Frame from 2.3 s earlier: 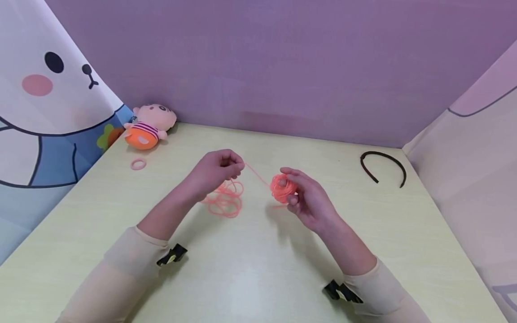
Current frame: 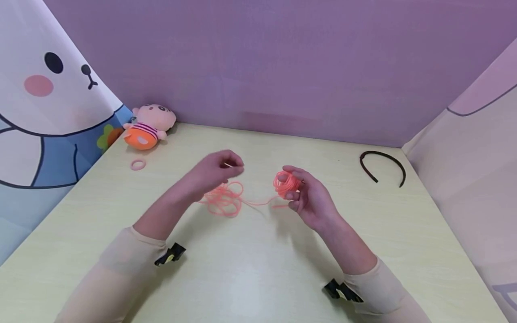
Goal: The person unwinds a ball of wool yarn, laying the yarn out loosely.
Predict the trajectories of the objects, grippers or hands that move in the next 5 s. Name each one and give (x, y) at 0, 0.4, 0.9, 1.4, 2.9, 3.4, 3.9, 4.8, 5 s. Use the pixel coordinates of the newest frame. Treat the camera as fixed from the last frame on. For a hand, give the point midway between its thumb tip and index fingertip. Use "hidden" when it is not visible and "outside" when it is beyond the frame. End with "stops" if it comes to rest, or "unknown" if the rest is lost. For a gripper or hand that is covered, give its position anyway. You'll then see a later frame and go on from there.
left hand: (241, 168) (264, 193) (264, 201) (245, 177) (194, 130) (225, 150) (266, 192) (238, 167) (228, 157)

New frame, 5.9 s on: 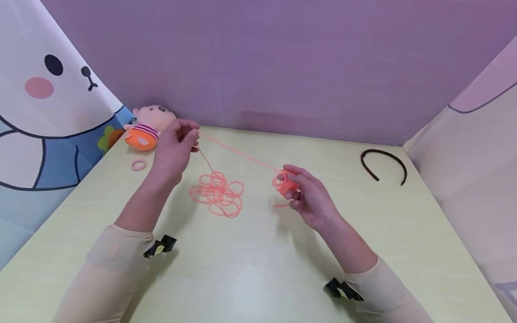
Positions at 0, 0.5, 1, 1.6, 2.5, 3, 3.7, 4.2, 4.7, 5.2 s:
coral pink ball of yarn: (285, 184) (284, 186) (289, 186) (290, 185) (274, 191) (277, 191) (284, 186) (286, 185) (284, 187) (280, 189)
left hand: (195, 129) (194, 129) (190, 126) (194, 139) (260, 192) (242, 166) (230, 163) (216, 182) (234, 183) (265, 188)
right hand: (285, 171) (282, 175) (285, 173) (288, 171) (272, 181) (273, 179) (282, 175) (284, 172) (281, 174) (278, 177)

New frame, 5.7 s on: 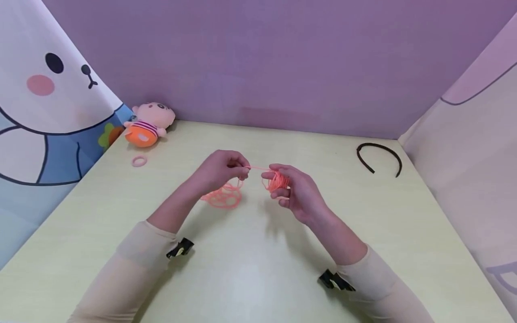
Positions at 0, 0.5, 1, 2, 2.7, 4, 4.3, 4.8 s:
left hand: (247, 172) (235, 163) (218, 163) (269, 192) (245, 163) (213, 150) (228, 156) (265, 193)
right hand: (273, 169) (280, 165) stops

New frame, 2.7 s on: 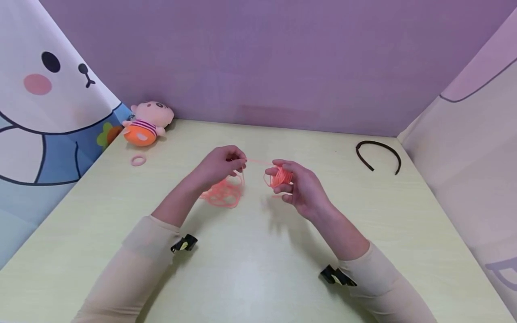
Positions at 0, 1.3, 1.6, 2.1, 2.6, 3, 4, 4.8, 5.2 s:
left hand: (244, 162) (212, 150) (227, 155) (264, 192) (245, 165) (232, 144) (218, 137) (252, 184) (235, 161)

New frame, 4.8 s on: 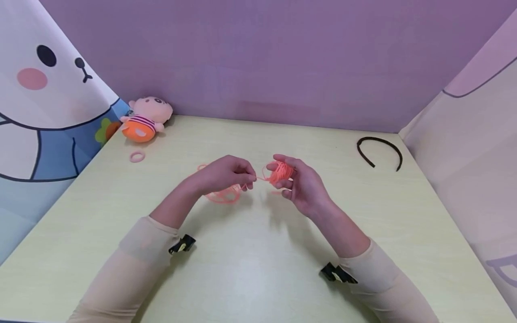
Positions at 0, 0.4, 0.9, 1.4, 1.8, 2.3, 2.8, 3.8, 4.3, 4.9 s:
left hand: (253, 181) (235, 157) (225, 137) (212, 129) (202, 127) (253, 177) (263, 197) (220, 138) (213, 131) (242, 157)
right hand: (278, 158) (277, 160) (277, 158) (281, 156) stops

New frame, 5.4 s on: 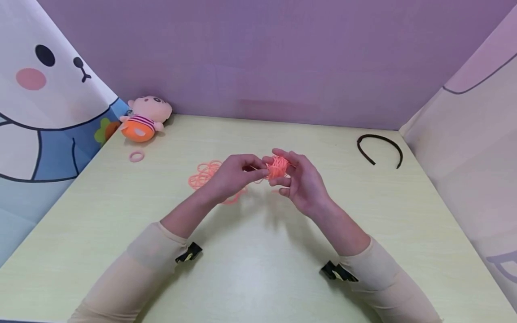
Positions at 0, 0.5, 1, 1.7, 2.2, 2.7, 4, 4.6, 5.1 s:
left hand: (267, 173) (247, 162) (221, 138) (191, 115) (206, 123) (264, 172) (212, 127) (195, 118) (251, 164)

